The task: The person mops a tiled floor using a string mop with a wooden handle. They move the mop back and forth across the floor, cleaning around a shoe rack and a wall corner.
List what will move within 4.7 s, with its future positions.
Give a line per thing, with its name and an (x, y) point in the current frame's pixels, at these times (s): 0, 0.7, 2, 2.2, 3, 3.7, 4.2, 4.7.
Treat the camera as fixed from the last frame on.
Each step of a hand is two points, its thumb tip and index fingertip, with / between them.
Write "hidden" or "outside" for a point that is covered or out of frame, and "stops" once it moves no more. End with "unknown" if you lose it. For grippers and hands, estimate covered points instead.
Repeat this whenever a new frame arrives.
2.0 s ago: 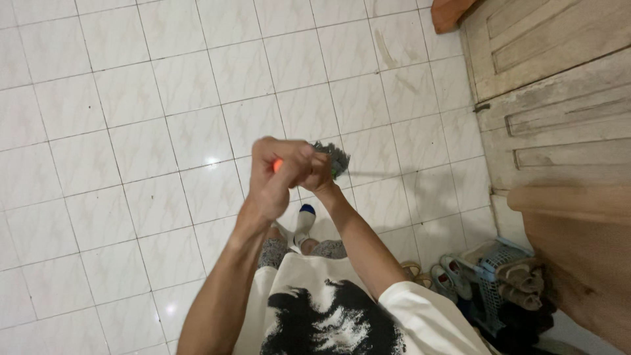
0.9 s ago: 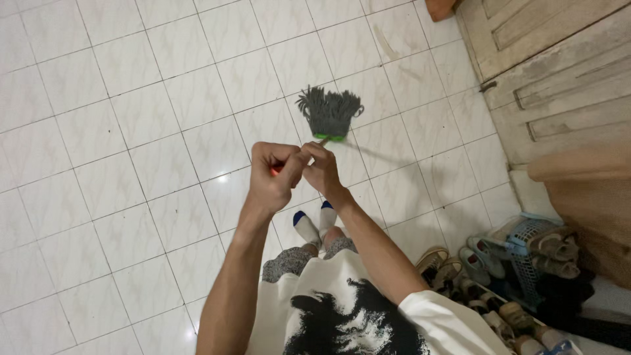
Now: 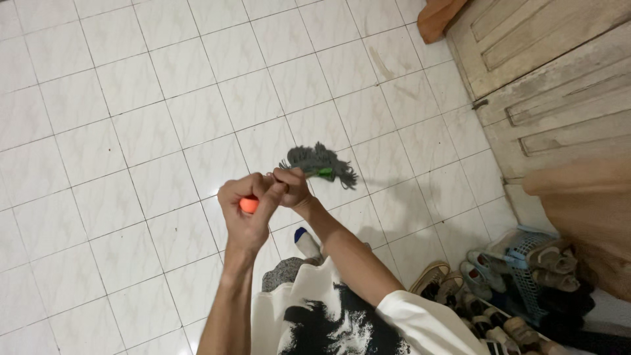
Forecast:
string mop with wooden handle: (311, 173) (306, 153) (402, 111) (412, 102) (457, 134) (440, 87) (437, 90) (439, 144)
left hand: (277, 184)/(260, 210) (274, 199)/(263, 221) (423, 181)/(410, 190) (436, 166)/(426, 175) (455, 64)/(447, 88) (488, 132)/(478, 144) (461, 127)/(452, 144) (449, 82)/(442, 107)
right hand: (269, 175)/(280, 184) (274, 181)/(293, 183) (373, 148)/(381, 151) (383, 145)/(394, 144) (394, 146)/(403, 152) (402, 117)/(411, 125) (393, 127)/(405, 128) (376, 160)/(384, 169)

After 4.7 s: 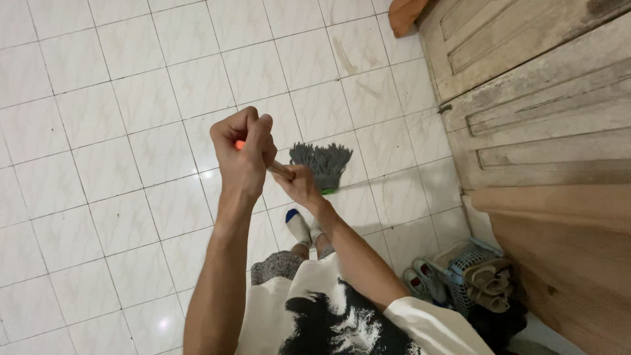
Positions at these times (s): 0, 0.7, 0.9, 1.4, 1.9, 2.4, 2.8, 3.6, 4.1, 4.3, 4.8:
string mop with wooden handle: (314, 172) (283, 128) (283, 118) (294, 139) (324, 169) (383, 102) (405, 81) (457, 134) (460, 85) (453, 68) (455, 76)
left hand: (265, 118)/(249, 148) (282, 190)/(260, 206) (289, 194)/(272, 207) (267, 143)/(247, 167) (286, 118)/(267, 139) (396, 156)/(374, 162) (422, 155)/(410, 160) (477, 37)/(461, 58) (508, 90)/(488, 106) (486, 116)/(470, 124) (476, 119)/(460, 131)
right hand: (275, 175)/(285, 184) (273, 143)/(288, 152) (275, 145)/(284, 147) (275, 158)/(279, 161) (295, 162)/(298, 169) (352, 121)/(358, 133) (376, 115)/(381, 114) (395, 126)/(403, 139) (410, 97)/(416, 112) (410, 92)/(419, 104) (408, 105)/(415, 111)

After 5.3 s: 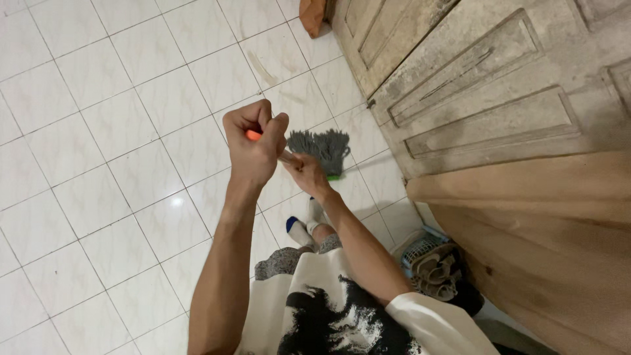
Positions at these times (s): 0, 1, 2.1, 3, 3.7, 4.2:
string mop with wooden handle: (317, 160) (364, 82) (409, 118) (368, 71) (392, 90) (421, 155)
left hand: (281, 118)/(256, 142) (400, 119)/(384, 133) (409, 69)/(398, 90) (413, 125)/(404, 136) (404, 60)/(386, 75) (436, 127)/(412, 118)
right hand: (284, 163)/(290, 168) (342, 105)/(351, 119) (372, 135)/(380, 144) (348, 107)/(356, 108) (350, 120)/(360, 127) (379, 158)/(379, 169)

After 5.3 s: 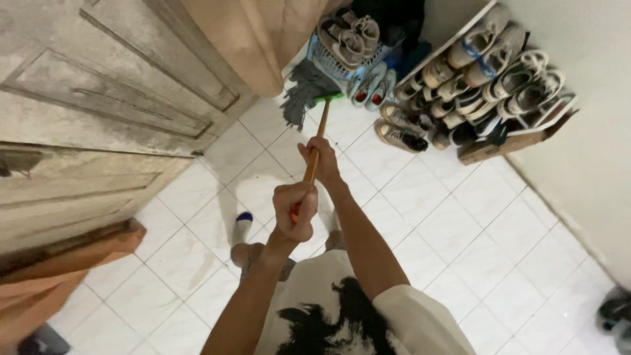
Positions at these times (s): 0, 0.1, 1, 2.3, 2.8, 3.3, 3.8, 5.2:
string mop with wooden handle: (322, 125) (312, 131) (231, 191) (277, 168) (238, 139) (241, 73) (251, 130) (376, 195)
left hand: (312, 194)/(305, 212) (300, 194)/(287, 209) (168, 234)/(137, 231) (232, 178)/(197, 179) (165, 119)/(129, 126) (174, 125)/(152, 122) (173, 86)/(138, 79) (349, 266)/(324, 257)
right hand: (303, 149)/(311, 151) (293, 146)/(302, 151) (230, 188)/(235, 201) (249, 165)/(259, 174) (221, 130)/(224, 143) (229, 89)/(236, 104) (235, 124)/(238, 134) (338, 180)/(339, 191)

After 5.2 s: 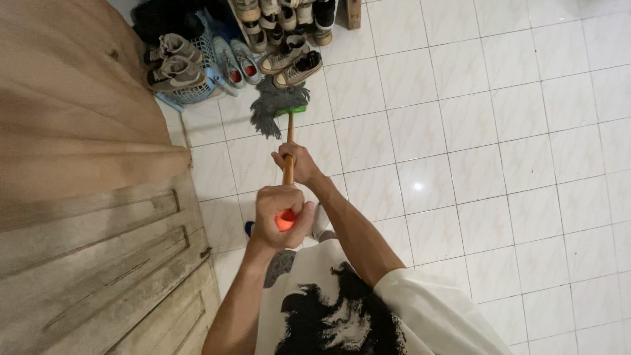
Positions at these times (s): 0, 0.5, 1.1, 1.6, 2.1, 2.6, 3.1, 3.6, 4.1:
string mop with wooden handle: (290, 134) (337, 170) (337, 146) (321, 99) (319, 133) (341, 154) (401, 90) (437, 58) (482, 82)
left hand: (309, 202)/(285, 218) (307, 166)/(284, 190) (315, 168)/(286, 191) (313, 171)/(294, 181) (294, 121)/(263, 142) (334, 81)/(302, 96) (414, 105)/(385, 118) (445, 132)/(433, 139) (497, 68)/(477, 92)
right hand: (273, 155)/(285, 160) (302, 179)/(302, 182) (302, 149)/(314, 164) (301, 124)/(310, 130) (293, 149)/(300, 154) (307, 144)/(306, 146) (356, 105)/(366, 116) (397, 101)/(405, 103) (406, 104)/(417, 115)

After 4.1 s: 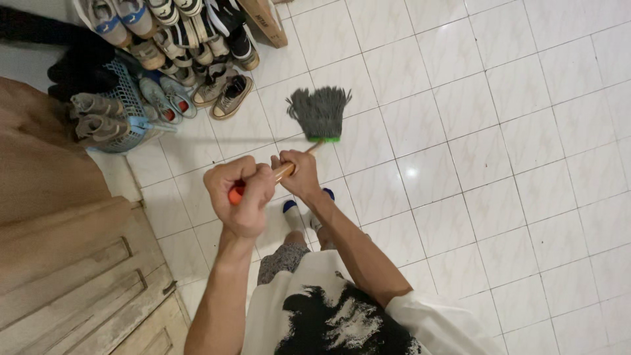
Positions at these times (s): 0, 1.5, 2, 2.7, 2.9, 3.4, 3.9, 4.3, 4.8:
string mop with wooden handle: (314, 147) (325, 145) (333, 208) (385, 125) (410, 94) (438, 55) (415, 75) (360, 27) outside
left hand: (262, 169)/(242, 198) (291, 199)/(272, 217) (293, 183)/(268, 202) (382, 183)/(358, 192) (407, 164)/(389, 168) (442, 107)/(426, 115) (452, 27)/(431, 48) (350, 13)/(336, 27) outside
right hand: (272, 160)/(287, 169) (295, 158)/(306, 165) (303, 196)/(308, 202) (354, 134)/(360, 149) (374, 114)/(380, 125) (385, 89)/(394, 96) (349, 110)/(353, 113) (314, 62)/(329, 77) outside/(297, 2)

